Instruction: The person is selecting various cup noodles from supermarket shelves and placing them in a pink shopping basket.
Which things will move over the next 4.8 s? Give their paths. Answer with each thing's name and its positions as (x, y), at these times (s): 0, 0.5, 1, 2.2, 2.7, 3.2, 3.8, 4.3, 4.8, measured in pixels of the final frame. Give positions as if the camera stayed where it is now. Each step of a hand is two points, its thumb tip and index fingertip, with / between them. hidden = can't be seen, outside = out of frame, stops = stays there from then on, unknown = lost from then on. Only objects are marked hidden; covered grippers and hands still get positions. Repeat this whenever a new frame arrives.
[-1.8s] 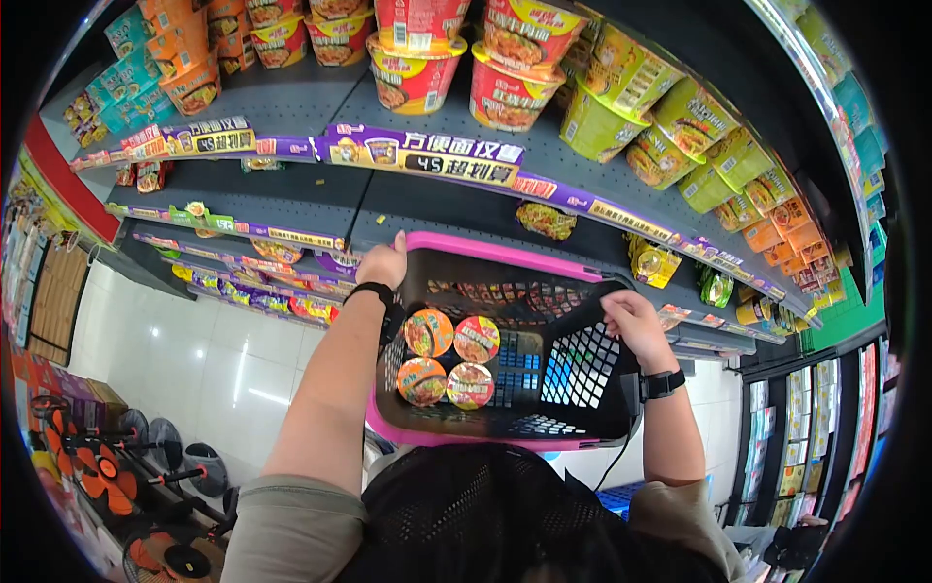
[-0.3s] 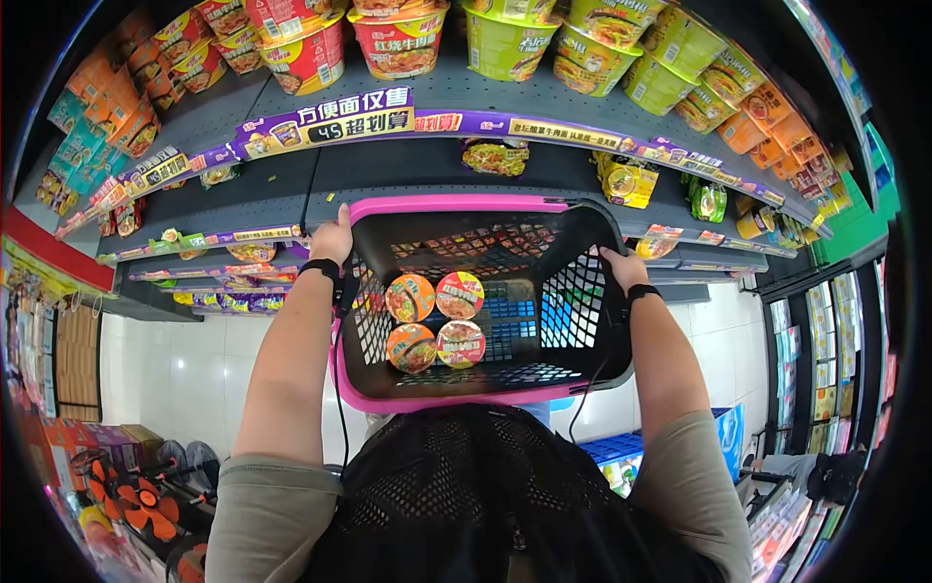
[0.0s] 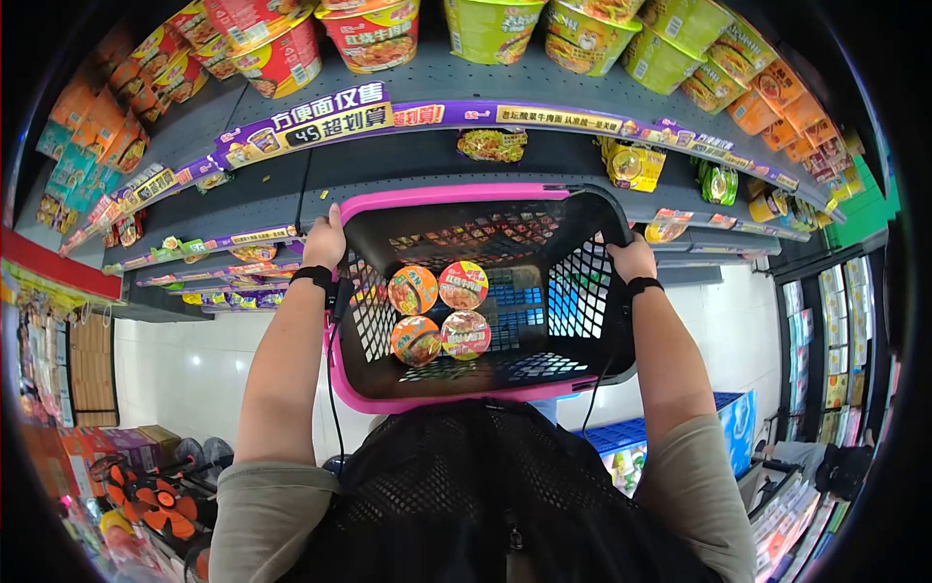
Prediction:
pink and black shopping basket: (481, 297) (490, 294) (499, 285) (516, 276) (497, 281) (483, 290) (477, 287) stops
red cup noodle bowl: (465, 335) (465, 335) (469, 332) (476, 334) (508, 327) (429, 248) (156, 116) (188, 100) (196, 93)
left hand: (332, 206)/(327, 223) (350, 199)/(335, 192) (466, 320)/(450, 324) (468, 328)/(461, 320) (493, 314)/(496, 310) (383, 261)/(393, 239) (134, 163)/(141, 155) (158, 106)/(173, 109) (213, 154)/(216, 172)

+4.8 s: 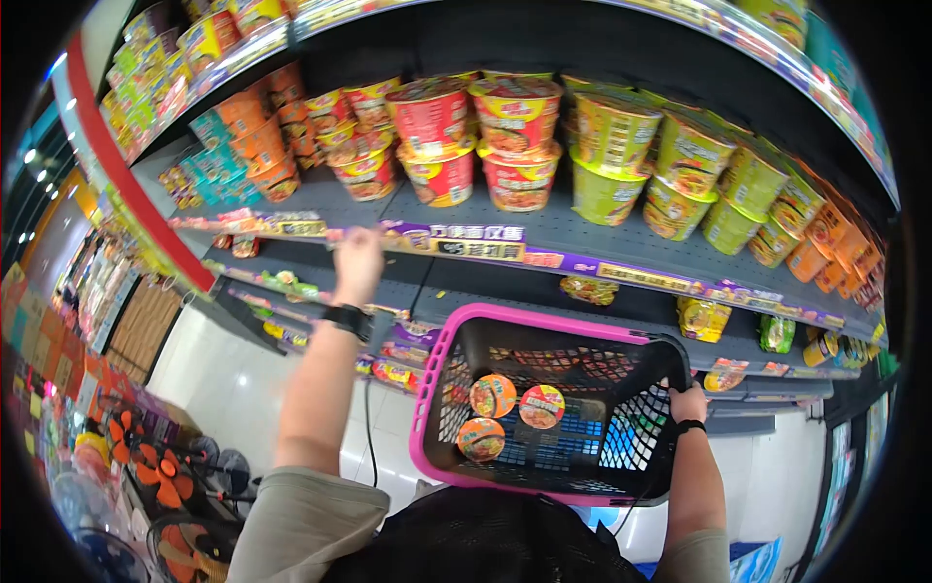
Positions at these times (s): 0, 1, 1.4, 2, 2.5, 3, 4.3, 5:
pink and black shopping basket: (548, 407) (544, 401) (547, 400) (539, 405) (558, 415) (564, 413) (586, 404) (557, 400)
left hand: (380, 230)/(377, 245) (448, 317)/(444, 334) (447, 318)/(444, 334) (449, 319)/(448, 336) (453, 316)/(440, 331) (453, 321)/(440, 326) (535, 414)/(530, 420) (551, 408)/(546, 410)

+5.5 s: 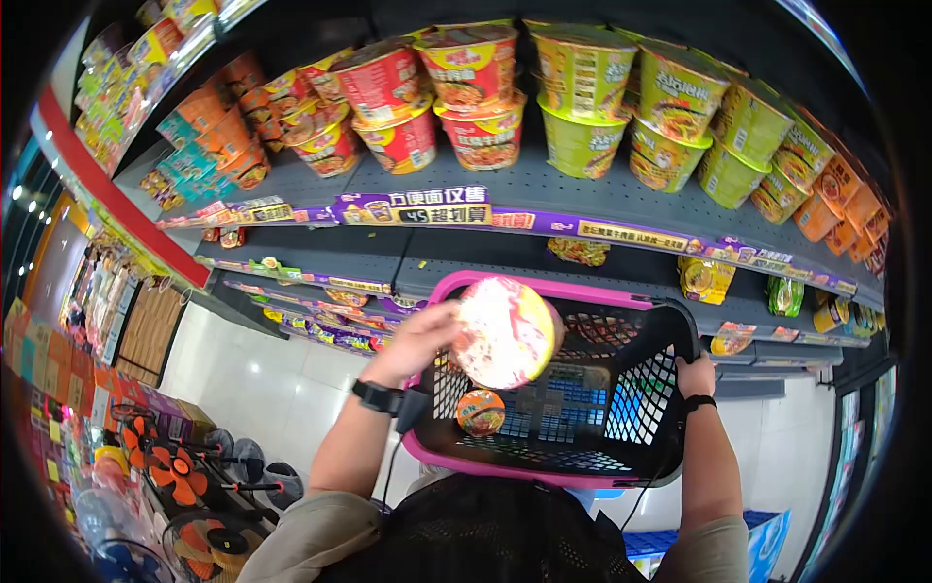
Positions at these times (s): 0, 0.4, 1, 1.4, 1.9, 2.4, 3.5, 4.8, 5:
pink and black shopping basket: (550, 382) (550, 379) (552, 382) (552, 383) (541, 390) (539, 392) (546, 398) (574, 398) (573, 399)
red cup noodle bowl: (504, 332) (265, 122) (315, 98) (307, 110) stops
left hand: (441, 315)/(454, 302) (235, 159)/(245, 154) (277, 92)/(290, 98) (396, 299)/(375, 298) (412, 337)/(422, 342) (418, 333)/(421, 336) (418, 331)/(414, 337) (421, 339)/(406, 345) (421, 341)/(406, 346)
right hand: (681, 363)/(697, 359) (682, 365)/(696, 360) (685, 364)/(699, 360) (681, 363)/(696, 359) (680, 408)/(696, 404) stops

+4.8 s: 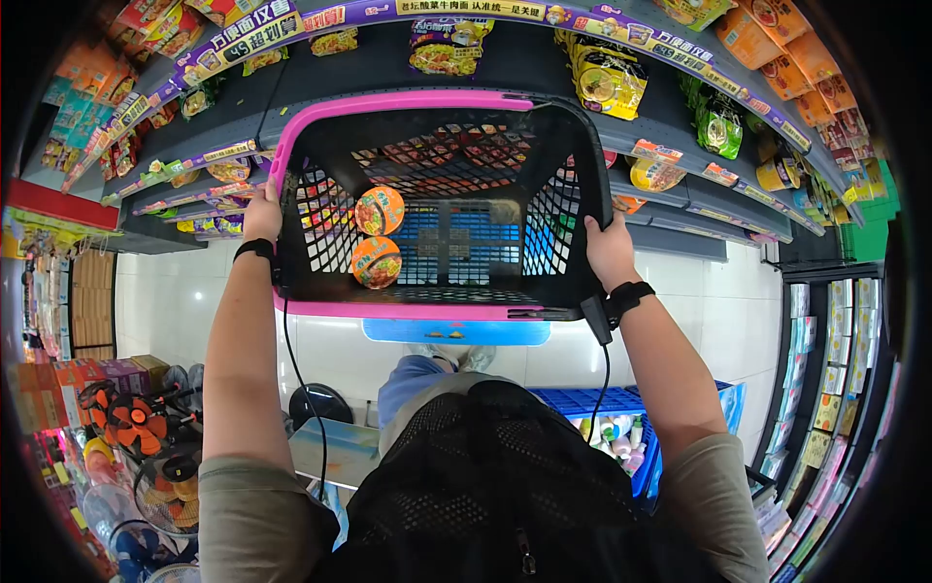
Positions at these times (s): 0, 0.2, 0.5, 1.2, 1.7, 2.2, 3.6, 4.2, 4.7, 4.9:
pink and black shopping basket: (441, 207) (440, 207) (442, 205) (423, 203) (398, 194) (438, 214) (424, 202) (420, 204) (433, 203) (432, 207)
orange cup noodle bowl: (379, 210) (379, 210) (379, 210) (379, 210) (379, 210) (379, 210) (402, 184) (62, 168) (101, 63) (123, 59)
left hand: (268, 176)/(264, 190) (270, 178)/(264, 192) (268, 178)/(264, 193) (271, 184)/(259, 189) (275, 183)/(277, 179) (330, 147)/(331, 140) (374, 188)/(379, 185) (58, 204)/(61, 193) (92, 82)/(97, 80) (112, 71)/(119, 71)
right hand: (591, 217)/(605, 219) (590, 217)/(604, 220) (592, 218)/(609, 216) (591, 221)/(606, 219) (591, 219)/(600, 217) (589, 219)/(602, 223) (588, 220)/(600, 221) (589, 220)/(602, 219) (592, 244)/(633, 236) (568, 265)/(617, 251)

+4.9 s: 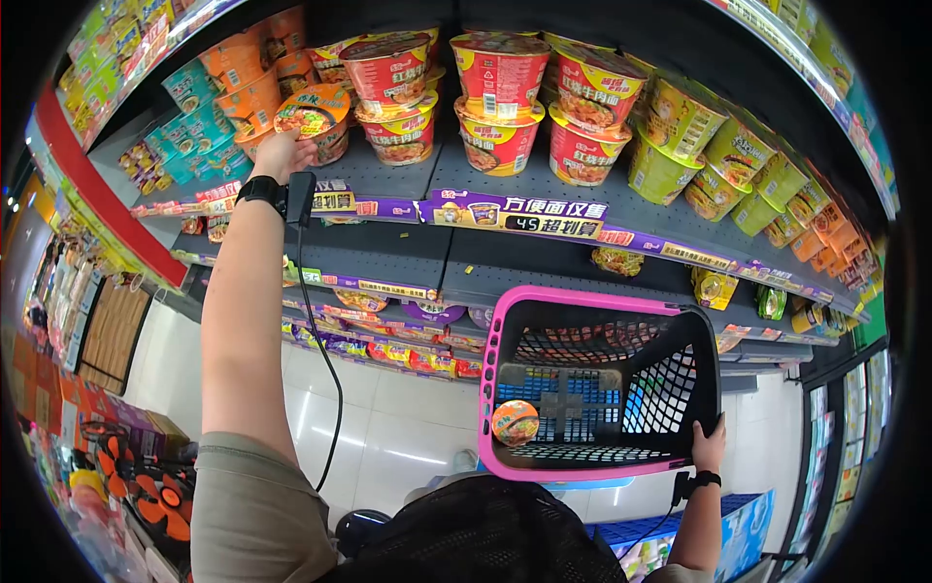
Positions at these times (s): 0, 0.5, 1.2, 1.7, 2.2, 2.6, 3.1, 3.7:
orange cup noodle bowl: (313, 124) (326, 140) stops
orange cup noodle bowl: (514, 423) (514, 423) (514, 423) (516, 425) (571, 400) (473, 223) (292, 77) (308, 86)
left hand: (294, 130)/(299, 135) (286, 130)/(296, 133) (568, 397)/(552, 395) (510, 418)/(501, 408) (575, 387)/(565, 384) (410, 237)/(421, 234) (262, 75)/(271, 87) (279, 112)/(287, 120)

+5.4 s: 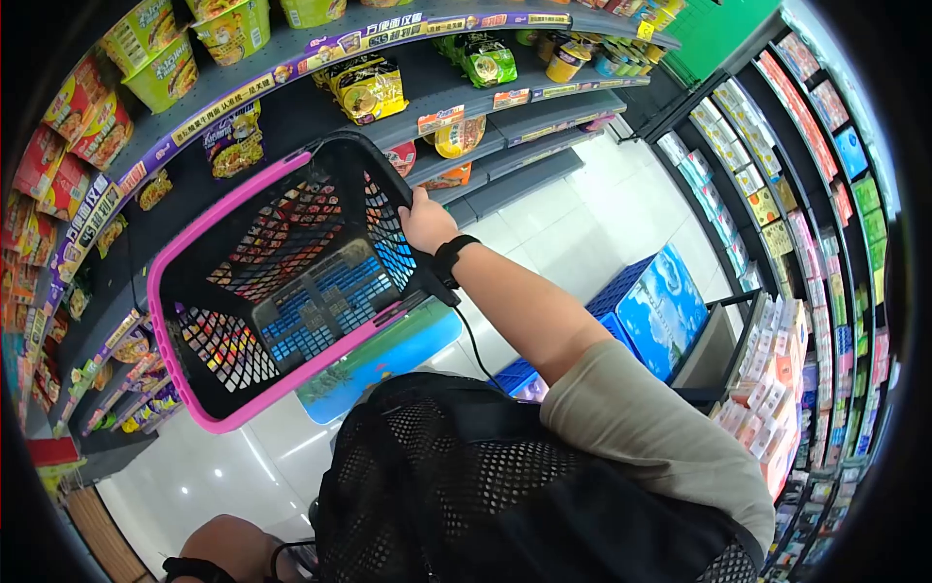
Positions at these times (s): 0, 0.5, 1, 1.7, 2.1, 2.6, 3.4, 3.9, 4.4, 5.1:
pink and black shopping basket: hidden hidden (308, 276) (301, 278) (311, 270) (328, 256) (329, 267) (339, 252) stops

